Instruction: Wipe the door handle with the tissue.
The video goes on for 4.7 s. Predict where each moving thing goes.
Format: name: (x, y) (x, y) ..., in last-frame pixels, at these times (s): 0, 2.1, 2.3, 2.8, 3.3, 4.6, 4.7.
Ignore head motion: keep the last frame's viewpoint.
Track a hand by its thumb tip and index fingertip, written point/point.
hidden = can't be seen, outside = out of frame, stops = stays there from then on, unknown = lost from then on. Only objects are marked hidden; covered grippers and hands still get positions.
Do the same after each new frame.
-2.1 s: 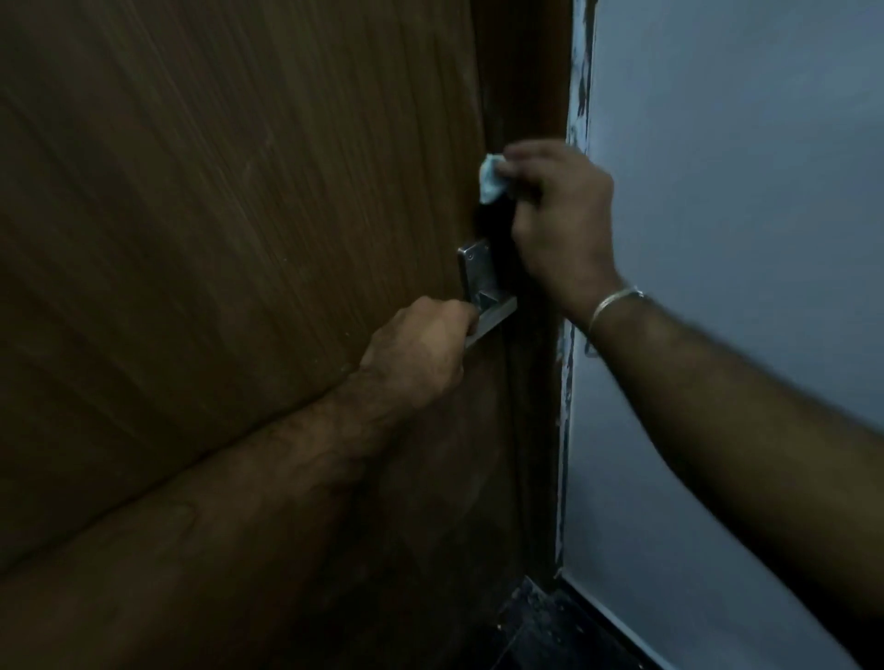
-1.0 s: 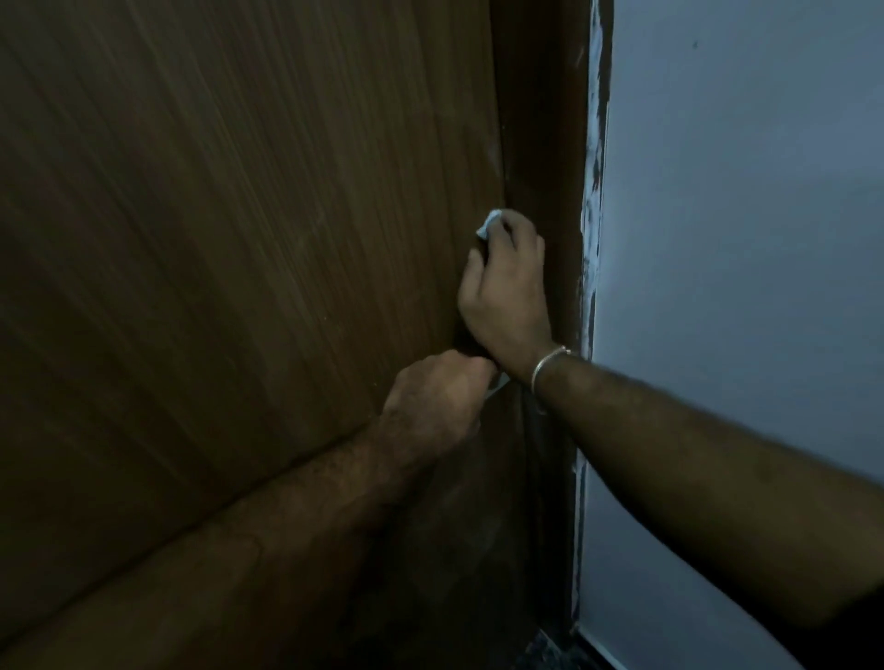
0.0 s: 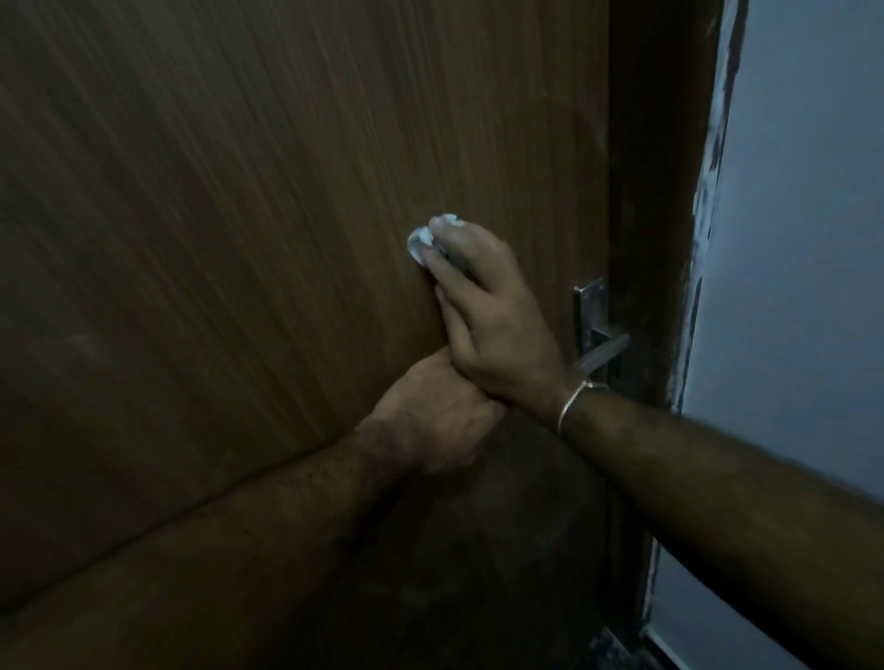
crumpled white tissue: (430, 239) (492, 454) (552, 364) (575, 375) (597, 385) (597, 301) (595, 299)
left hand: (496, 426)/(508, 396) (506, 326)/(545, 285) (553, 397)/(569, 342) (581, 388)/(580, 338) (588, 389)/(581, 342) (567, 384)/(568, 336) (566, 384)/(567, 335)
right hand: (450, 288)/(436, 239) (448, 487)/(476, 437) (509, 405)/(531, 374) (574, 397)/(597, 361) (606, 381)/(606, 359) (608, 302)/(602, 289) (610, 307)/(606, 292)

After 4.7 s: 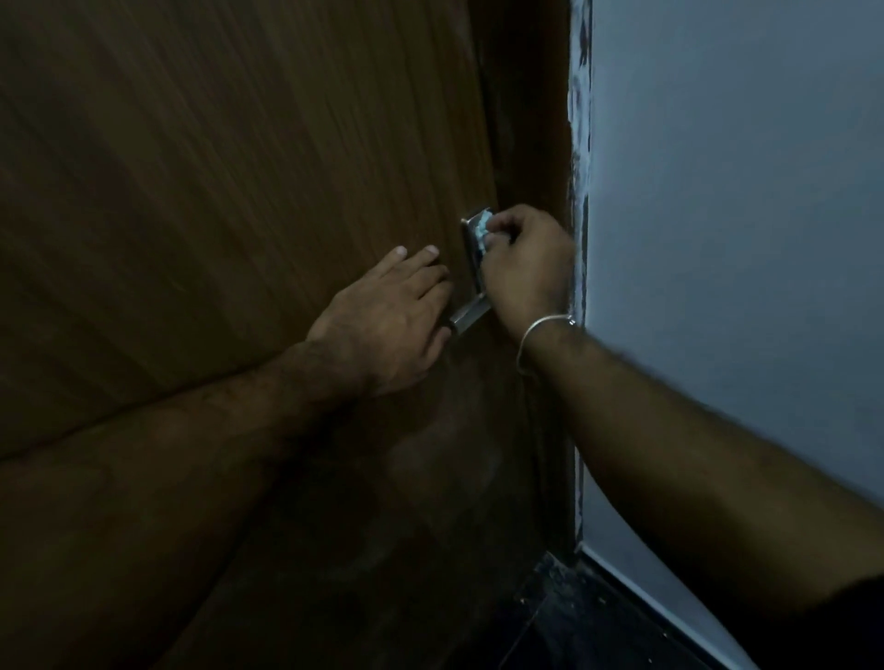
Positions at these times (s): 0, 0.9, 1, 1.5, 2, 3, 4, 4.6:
crumpled white tissue: (483, 231) (472, 260) (471, 265) (469, 292) (489, 295) (478, 273) (510, 305) (526, 264)
left hand: (458, 327)/(458, 273) (456, 326)/(458, 268) (459, 325)/(459, 268) (467, 335)/(454, 278) (457, 338)/(463, 268) (435, 356)/(462, 271) stops
right hand: (500, 238)/(494, 222) (480, 263)/(473, 244) (476, 271)/(472, 251) (475, 300)/(468, 285) (501, 307)/(489, 290) (479, 280)/(494, 278) (498, 302)/(498, 305) (542, 277)/(541, 261)

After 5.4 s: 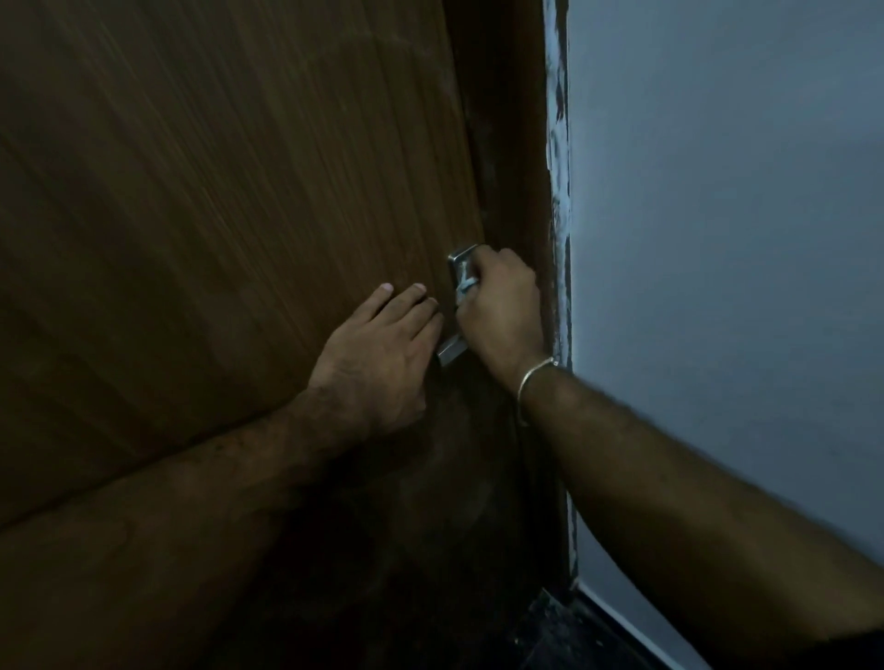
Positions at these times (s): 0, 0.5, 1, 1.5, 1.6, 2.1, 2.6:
crumpled white tissue: (466, 286) (468, 266) (471, 245) (475, 223) (494, 281) (500, 352) (507, 323)
left hand: (441, 380)/(451, 300) (436, 382)/(449, 299) (432, 387)/(446, 300) (428, 387)/(446, 301) (429, 388)/(446, 304) (433, 383)/(443, 308) (430, 385)/(438, 312)
right hand: (467, 289)/(468, 260) (470, 182)/(486, 172) (522, 285)/(510, 263) (513, 267)/(497, 224) (531, 333)/(513, 293) (524, 399)/(509, 351) (531, 372)/(523, 315)

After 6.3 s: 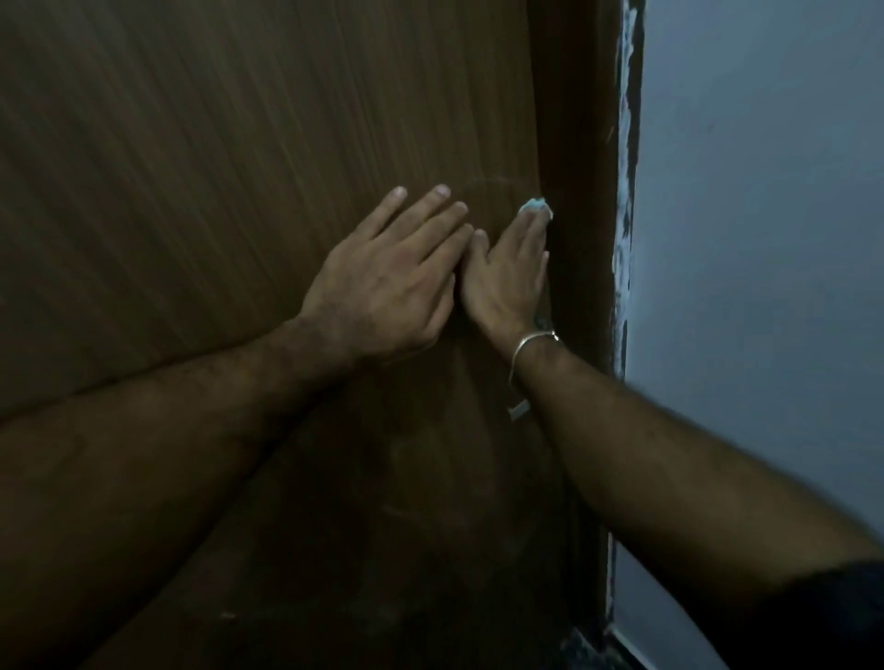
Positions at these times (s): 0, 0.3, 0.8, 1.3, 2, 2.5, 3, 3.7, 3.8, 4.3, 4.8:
crumpled white tissue: (536, 210) (510, 170) (463, 254) (377, 417) (542, 408) (540, 370) (485, 304) (502, 346) (517, 346) (531, 351) (475, 437)
left hand: (459, 275)/(461, 221) (459, 259)/(461, 211) (459, 266)/(454, 214) (445, 296)/(441, 247) (471, 377)/(475, 326) (502, 400)/(517, 348) (436, 368)/(446, 346) (486, 367)/(495, 318) (486, 370)/(494, 320) (482, 393)/(505, 334) (462, 395)/(483, 341)
right hand: (482, 228)/(534, 198) (469, 226)/(501, 183) (388, 330)/(422, 275) (322, 488)/(365, 426) (529, 422)/(536, 398) (542, 376)/(539, 361) (479, 316)/(480, 291) (447, 376)/(478, 337) (478, 368)/(509, 342) (542, 356)/(539, 340) (483, 426)/(468, 419)

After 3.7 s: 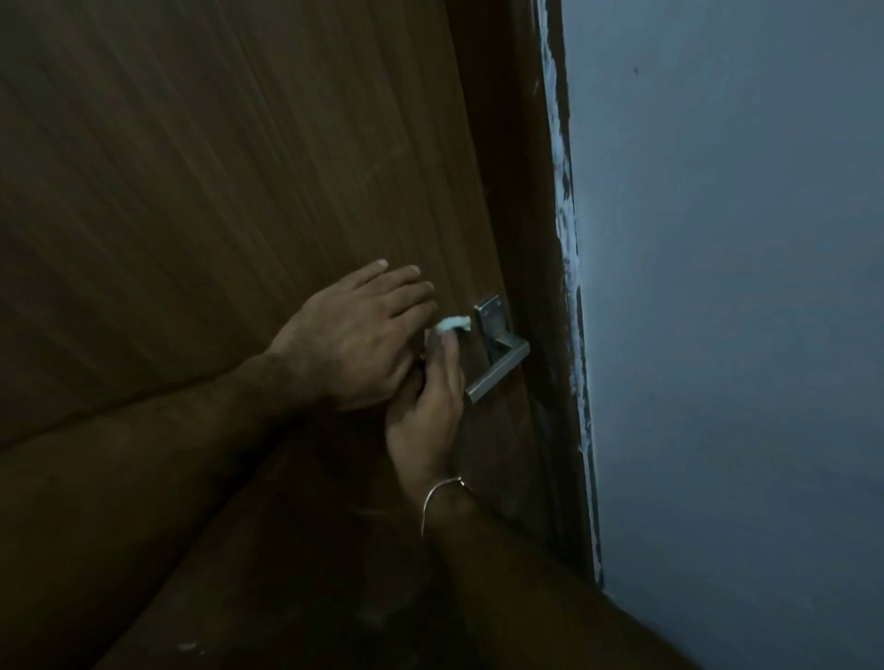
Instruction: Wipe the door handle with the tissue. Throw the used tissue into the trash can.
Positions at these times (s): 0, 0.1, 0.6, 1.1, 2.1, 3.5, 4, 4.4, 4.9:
crumpled white tissue: (452, 326) (470, 325) (484, 329) (431, 424) (526, 359) (791, 515) outside outside outside
left hand: (430, 349)/(440, 297) (428, 352)/(439, 299) (431, 378)/(452, 314) (409, 382)/(428, 323) (515, 351)/(514, 348) (797, 544)/(771, 462) outside outside outside
right hand: (397, 364)/(426, 320) (431, 353)/(462, 322) (496, 333)/(492, 317) (438, 412)/(423, 406) (540, 352)/(530, 351) (781, 531)/(783, 512) outside outside unknown

